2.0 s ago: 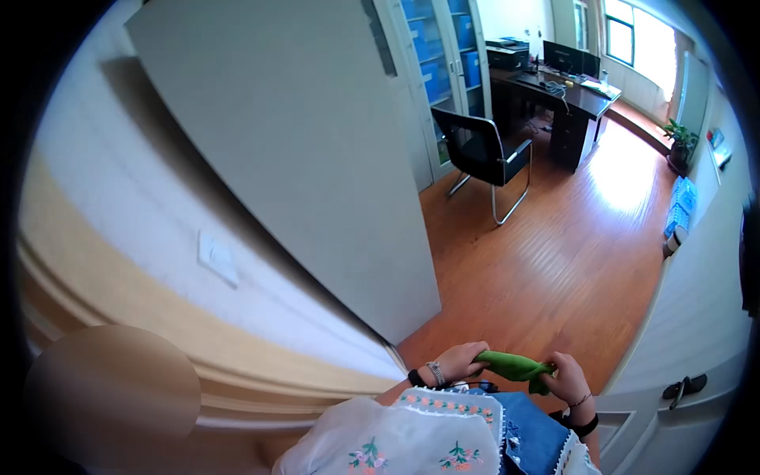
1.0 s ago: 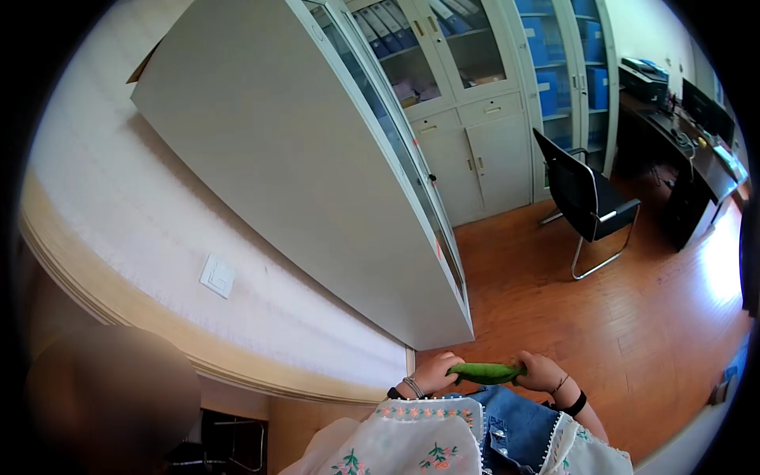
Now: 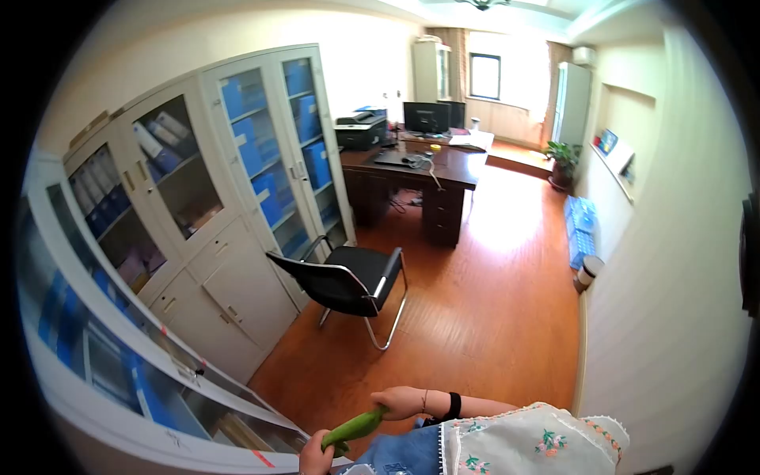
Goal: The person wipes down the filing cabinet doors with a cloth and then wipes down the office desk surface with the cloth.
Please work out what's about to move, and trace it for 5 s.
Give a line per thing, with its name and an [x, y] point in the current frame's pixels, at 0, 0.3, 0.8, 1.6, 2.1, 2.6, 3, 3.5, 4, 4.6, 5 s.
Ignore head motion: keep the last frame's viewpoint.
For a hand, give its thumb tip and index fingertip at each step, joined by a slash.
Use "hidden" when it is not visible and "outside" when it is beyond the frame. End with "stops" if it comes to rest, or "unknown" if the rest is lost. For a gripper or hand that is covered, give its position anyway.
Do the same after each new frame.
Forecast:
green cleaning cloth: [353, 429] [340, 421] [317, 404] outside hidden [193, 474] outside hidden [120, 467] outside [330, 449]
left hand: [332, 444]/[328, 433] [321, 443]/[316, 431] [305, 426]/[299, 415] outside unknown
right hand: [383, 416]/[376, 405] [362, 401]/[354, 393] [341, 386]/[322, 381] [238, 444]/[222, 440] [90, 406]/[75, 383] [218, 460]/[200, 454] [251, 469]/[235, 467] unknown

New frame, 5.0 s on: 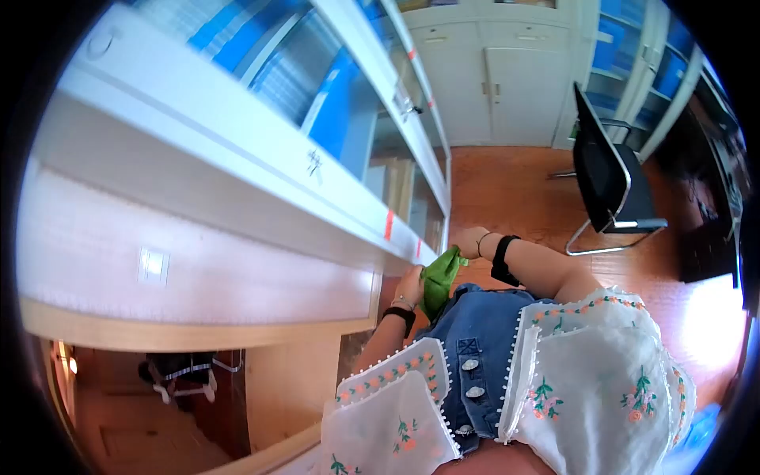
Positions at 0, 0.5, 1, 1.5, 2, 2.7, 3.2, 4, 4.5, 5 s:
green cleaning cloth: [439, 278] [518, 257] [531, 245] [489, 179] [484, 134] outside outside outside outside outside
left hand: [423, 279]/[422, 272] [500, 260]/[500, 252] [505, 245]/[505, 237] [468, 185]/[464, 181] [461, 138]/[457, 136] outside outside outside unknown
right hand: [461, 255]/[458, 252] [546, 261]/[544, 253] [551, 247]/[548, 241] [512, 170]/[512, 168] [497, 125]/[499, 126] outside outside outside unknown

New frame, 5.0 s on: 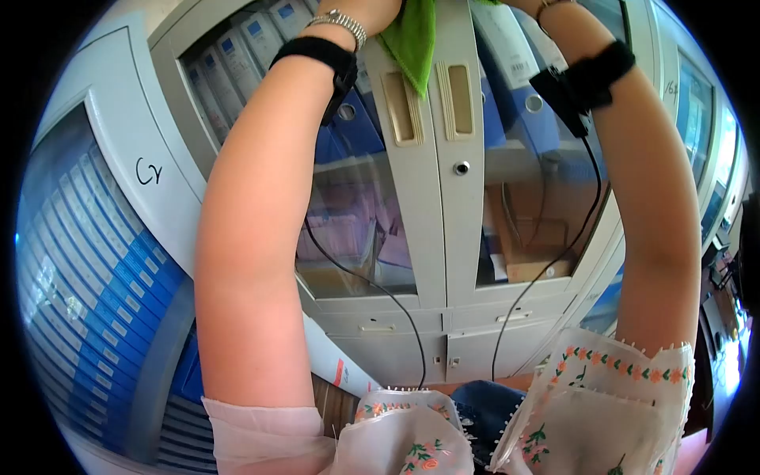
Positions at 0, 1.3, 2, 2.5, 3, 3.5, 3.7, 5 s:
green cleaning cloth: [414, 33] [440, 277] [533, 292] [549, 291] [430, 311] [458, 309] [518, 302] [571, 286]
left hand: outside [422, 282]/[435, 266] [509, 299]/[526, 288] [524, 305]/[538, 291] [410, 322]/[418, 306] [436, 326]/[443, 307] [493, 323]/[508, 303] [555, 297]/[566, 282]
right hand: outside [468, 299]/[453, 287] [555, 308]/[546, 297] [558, 302]/[557, 290] [455, 320]/[444, 312] [483, 319]/[477, 311] [542, 309]/[541, 300] [576, 287]/[580, 279]

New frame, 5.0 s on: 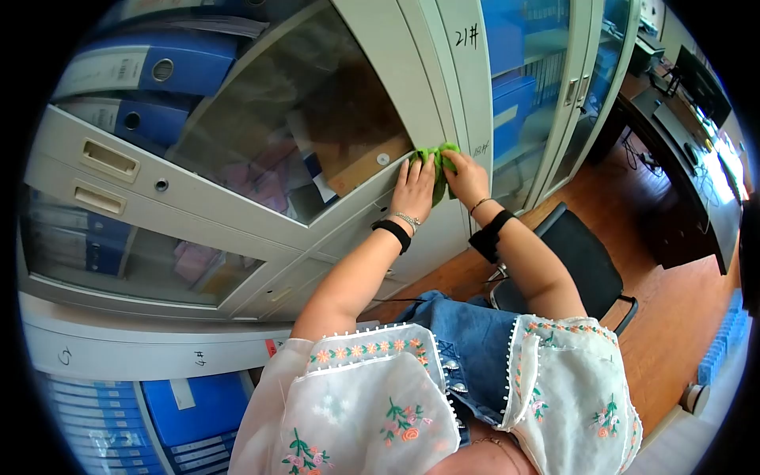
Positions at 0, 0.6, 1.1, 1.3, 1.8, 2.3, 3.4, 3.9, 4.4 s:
green cleaning cloth: [438, 165] [421, 215] [390, 326] [388, 369] [455, 413] [577, 461] [707, 383] [728, 353] hidden
left hand: [425, 186]/[431, 162] [408, 224]/[407, 215] [377, 331]/[375, 323] [385, 358]/[385, 350] [433, 407]/[439, 400] [568, 454]/[574, 449] [699, 375]/[696, 375] [732, 330]/[731, 332] unknown
right hand: [445, 163]/[444, 152] [422, 223]/[418, 215] [370, 336]/[363, 330] [365, 374]/[361, 368] [482, 428]/[477, 414] [589, 473]/[595, 462] [713, 401]/[715, 394] [726, 371]/[726, 365] unknown

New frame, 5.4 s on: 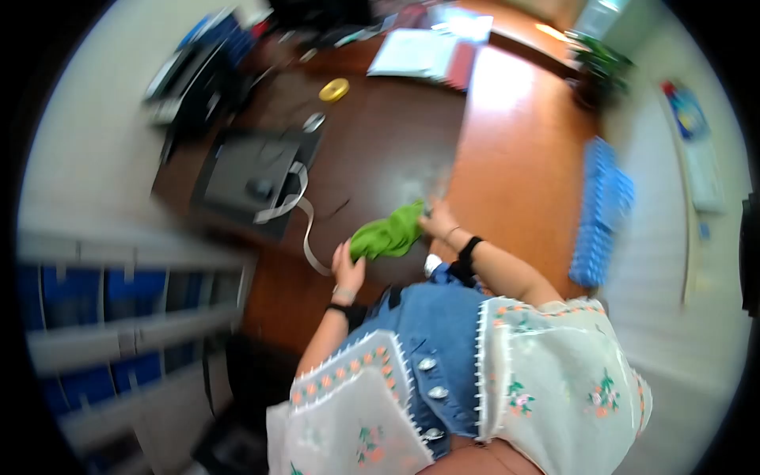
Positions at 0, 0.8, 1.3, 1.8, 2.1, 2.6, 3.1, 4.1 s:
green cleaning cloth: [388, 234] [391, 198] [407, 174] [335, 215] [319, 214] [354, 236] [434, 189] [389, 248]
left hand: [373, 246]/[361, 225] [398, 216]/[388, 192] [410, 204]/[407, 188] [350, 237]/[338, 227] [325, 230]/[313, 219] [383, 261]/[367, 250] [465, 207]/[452, 191] [400, 268]/[378, 262]
right hand: [432, 209]/[440, 184] [415, 194]/[394, 184] [430, 191]/[414, 174] [358, 226]/[339, 215] [335, 224]/[317, 210] [389, 240]/[364, 237] [468, 175]/[446, 175] [403, 247]/[383, 250]

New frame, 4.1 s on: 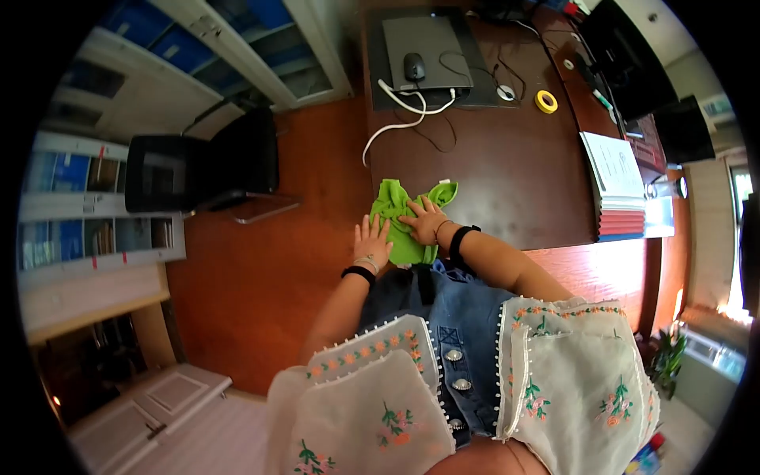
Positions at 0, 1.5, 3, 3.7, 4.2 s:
green cleaning cloth: [405, 222] [456, 137] [541, 188] [549, 190] [552, 140]
left hand: [393, 243]/[387, 220] [444, 154]/[430, 133] [457, 256]/[451, 233] [542, 216]/[544, 196] [542, 154]/[536, 135]
right hand: [414, 235]/[400, 217] [465, 147]/[449, 130] [516, 219]/[513, 195] [567, 209]/[558, 190] [562, 136]/[557, 123]

